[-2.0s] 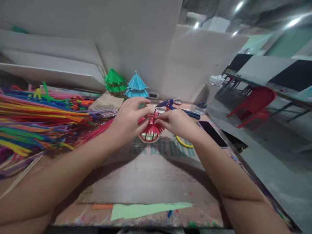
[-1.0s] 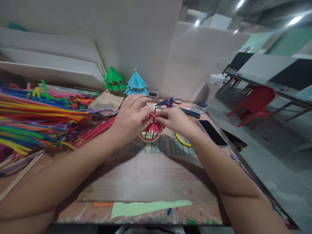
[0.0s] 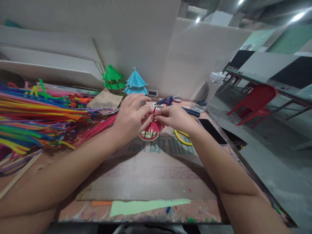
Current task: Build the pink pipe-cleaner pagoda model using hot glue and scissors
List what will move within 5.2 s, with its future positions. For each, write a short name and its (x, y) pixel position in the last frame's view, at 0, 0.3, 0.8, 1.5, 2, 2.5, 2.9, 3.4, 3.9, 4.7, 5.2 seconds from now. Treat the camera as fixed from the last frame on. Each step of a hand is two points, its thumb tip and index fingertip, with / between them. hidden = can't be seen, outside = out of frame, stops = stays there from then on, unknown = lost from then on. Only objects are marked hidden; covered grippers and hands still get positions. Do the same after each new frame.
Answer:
pink pipe-cleaner pagoda model: (151, 126) (151, 126) (151, 127) (149, 124) (149, 124) (149, 124) (149, 124) (149, 124) (146, 123) (148, 127) (148, 127)
left hand: (151, 114)/(152, 113) (152, 114)/(152, 113) (152, 116)/(155, 114) (132, 95)/(131, 102) (136, 101)/(133, 104) (132, 96)/(129, 104) (137, 101)/(137, 103) (134, 101)/(132, 100) (132, 103)/(136, 102) (141, 136)/(151, 125) (139, 135)/(147, 127)
right hand: (156, 117)/(153, 122) (156, 118)/(153, 122) (157, 118)/(153, 122) (167, 104)/(168, 112) (157, 113)/(148, 114) (159, 113)/(149, 115) (159, 109)/(152, 109) (175, 98)/(169, 99) (153, 113)/(151, 110) (158, 122)/(155, 114) (152, 122)/(150, 119)

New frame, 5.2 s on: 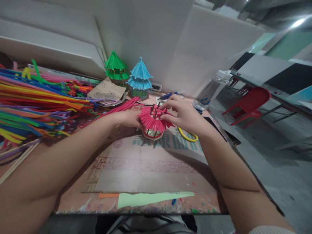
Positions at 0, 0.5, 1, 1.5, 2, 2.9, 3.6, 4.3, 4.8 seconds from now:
pink pipe-cleaner pagoda model: (154, 122) (154, 122) (155, 121) (157, 121) (157, 121) (157, 121) (157, 121) (161, 121) (156, 122)
left hand: (144, 129)/(152, 121) (145, 130)/(150, 123) (141, 107)/(137, 109) (162, 100)/(164, 91) (164, 96)/(161, 103) (155, 86)/(143, 101) (161, 109)/(164, 101) (165, 115)/(158, 119) (158, 114)/(155, 96)
right hand: (161, 116)/(158, 113) (161, 114)/(160, 114) (163, 114)/(157, 106) (195, 88)/(163, 87) (181, 96)/(149, 93) (172, 105)/(166, 107) (176, 102)/(171, 100) (179, 102)/(177, 108) (171, 121)/(165, 120)

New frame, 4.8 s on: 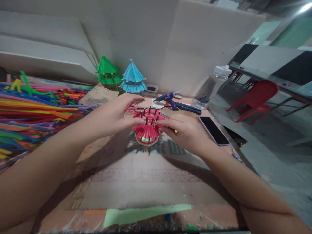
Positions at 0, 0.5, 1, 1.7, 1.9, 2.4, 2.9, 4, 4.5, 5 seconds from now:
left hand: (146, 120)/(144, 100) (145, 125)/(145, 103) (145, 125)/(145, 103) (145, 126)/(146, 105) (146, 125)/(146, 105) (151, 123)/(152, 109) (154, 126)/(156, 113) (153, 122)/(156, 107) (149, 120)/(151, 114) (150, 118)/(149, 118)
right hand: (161, 127)/(156, 126) (156, 127)/(153, 127) (161, 129)/(157, 130) (156, 129)/(153, 130) (159, 137)/(158, 140) (160, 124)/(163, 127) (156, 121)/(155, 120) (176, 120)/(179, 129) (167, 120)/(164, 118) (167, 121)/(162, 121)

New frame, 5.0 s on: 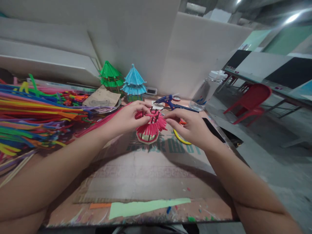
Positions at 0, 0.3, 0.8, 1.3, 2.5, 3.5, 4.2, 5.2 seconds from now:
left hand: (151, 118)/(150, 117) (150, 118)/(149, 119) (151, 120)/(155, 101) (152, 125)/(150, 107) (149, 117)/(154, 110) (150, 117)/(153, 111) (150, 111)/(149, 112) (157, 123)/(155, 121)
right hand: (167, 120)/(162, 120) (167, 120)/(163, 121) (166, 121)/(162, 122) (165, 122)/(162, 124) (165, 121)/(156, 113) (164, 123)/(155, 114) (163, 124)/(154, 115) (170, 116)/(173, 123)

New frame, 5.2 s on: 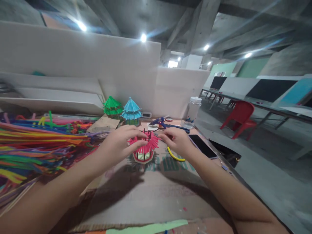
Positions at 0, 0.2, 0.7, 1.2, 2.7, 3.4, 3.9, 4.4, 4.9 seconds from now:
left hand: (146, 140)/(146, 140) (152, 145)/(153, 144) (146, 140)/(137, 150) (135, 150)/(123, 152) (132, 148)/(131, 150) (136, 150)/(136, 157) (140, 157)/(135, 164) (140, 162)/(141, 164) (137, 136)/(135, 133)
right hand: (158, 135)/(162, 141) (153, 144)/(162, 153) (153, 147)/(161, 150) (157, 155)/(162, 156) (154, 151)/(152, 155) (153, 151)/(154, 155) (156, 153)/(155, 156) (154, 151)/(153, 156) (153, 152)/(150, 155)

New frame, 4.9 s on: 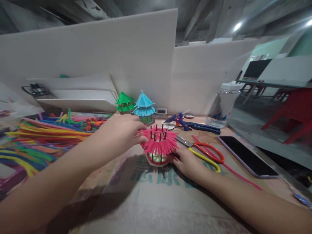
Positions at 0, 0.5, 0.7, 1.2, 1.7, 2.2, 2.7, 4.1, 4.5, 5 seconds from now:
pink pipe-cleaner pagoda model: (159, 144) (159, 144) (159, 145) (158, 143) (158, 144) (155, 151) (153, 155) (157, 144) (160, 139) (162, 138)
left hand: (147, 136)/(144, 131) (150, 134)/(146, 137) (151, 132)/(145, 136) (145, 126)/(143, 132) (146, 125)/(146, 128) (150, 145)/(154, 150) (144, 151)/(154, 161) (144, 123)/(140, 132) (145, 129)/(136, 138) (130, 130)/(129, 131)
right hand: (169, 156)/(164, 160) (169, 156)/(166, 161) (169, 157)/(165, 160) (168, 156)/(165, 159) (171, 155)/(168, 160) (169, 156)/(164, 160) (167, 158)/(161, 160) (170, 154)/(167, 159) (167, 151)/(167, 158) (171, 146)/(170, 152)

